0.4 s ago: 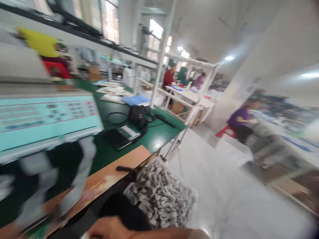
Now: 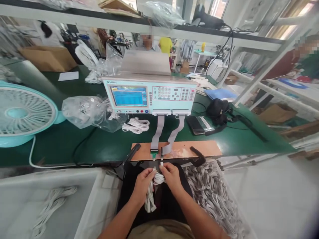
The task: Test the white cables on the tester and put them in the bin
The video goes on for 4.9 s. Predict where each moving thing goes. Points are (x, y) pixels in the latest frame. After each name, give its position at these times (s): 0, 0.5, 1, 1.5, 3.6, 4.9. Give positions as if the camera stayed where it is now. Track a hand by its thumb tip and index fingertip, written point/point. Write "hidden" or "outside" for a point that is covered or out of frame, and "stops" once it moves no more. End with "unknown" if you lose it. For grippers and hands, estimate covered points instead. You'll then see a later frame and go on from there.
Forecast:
coiled white cable: (150, 199) (145, 193) (148, 189) (154, 187) hidden hidden
coiled white cable: (159, 178) (159, 175) (160, 174) (160, 173) (176, 195) hidden
left hand: (158, 170)/(157, 172) (156, 166)/(155, 174) (155, 163)/(155, 169) (156, 161)/(156, 169) (177, 169)/(174, 177) unknown
right hand: (162, 166)/(160, 169) (161, 164)/(162, 169) (160, 162)/(160, 166) (159, 161)/(159, 162) (213, 184)/(212, 182) unknown

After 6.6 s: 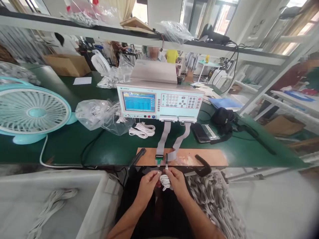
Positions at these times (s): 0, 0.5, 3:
left hand: (161, 173)/(162, 175) (159, 171)/(161, 177) (27, 212)/(35, 204)
right hand: (167, 170)/(164, 174) (165, 168)/(165, 174) (160, 172)/(163, 168)

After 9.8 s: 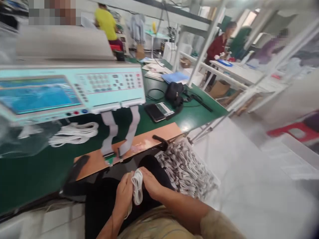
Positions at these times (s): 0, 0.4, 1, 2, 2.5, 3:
coiled white cable: (138, 187) (147, 199) (153, 188) (139, 191) (130, 182) (123, 173)
left hand: (135, 174)/(136, 176) (157, 173)/(154, 177) (150, 167)/(149, 170) (136, 184)/(136, 185) (125, 176)/(126, 179) (116, 172)/(121, 172)
right hand: (139, 173)/(137, 175) (179, 156)/(176, 157) (164, 174)/(162, 172) (145, 183)/(141, 178) (131, 174)/(132, 179) (120, 166)/(120, 169)

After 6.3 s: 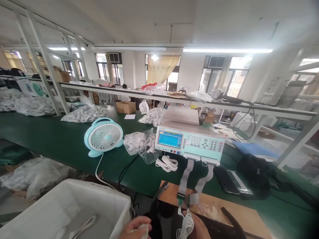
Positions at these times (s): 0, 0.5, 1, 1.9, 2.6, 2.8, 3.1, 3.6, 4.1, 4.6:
coiled white cable: (186, 226) (188, 230) outside outside hidden hidden hidden outside outside outside
coiled white cable: hidden hidden hidden outside outside outside outside (185, 230) (182, 228) (186, 228)
right hand: (188, 214)/(184, 212) (191, 216)/(186, 221) outside outside outside outside outside (191, 215)/(189, 220) (189, 214)/(188, 221) (189, 211)/(188, 220)

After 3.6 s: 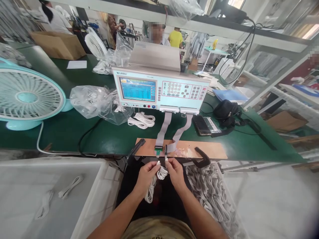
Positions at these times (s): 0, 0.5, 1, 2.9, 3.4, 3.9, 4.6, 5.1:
coiled white cable: (151, 190) (142, 190) (147, 186) hidden hidden hidden hidden hidden
coiled white cable: (162, 173) (159, 172) (163, 171) (182, 207) (185, 204) (187, 200) hidden hidden
coiled white cable: hidden hidden hidden hidden hidden hidden (186, 193) (180, 182)
left hand: (160, 165)/(160, 165) (158, 163)/(159, 168) (158, 160)/(157, 167) (194, 196)/(187, 196) unknown
right hand: (168, 162)/(166, 165) (166, 162)/(165, 166) (165, 160)/(165, 165) (221, 215)/(216, 215) outside (221, 225)/(221, 226) (189, 192)/(182, 190) (179, 186)/(173, 185)

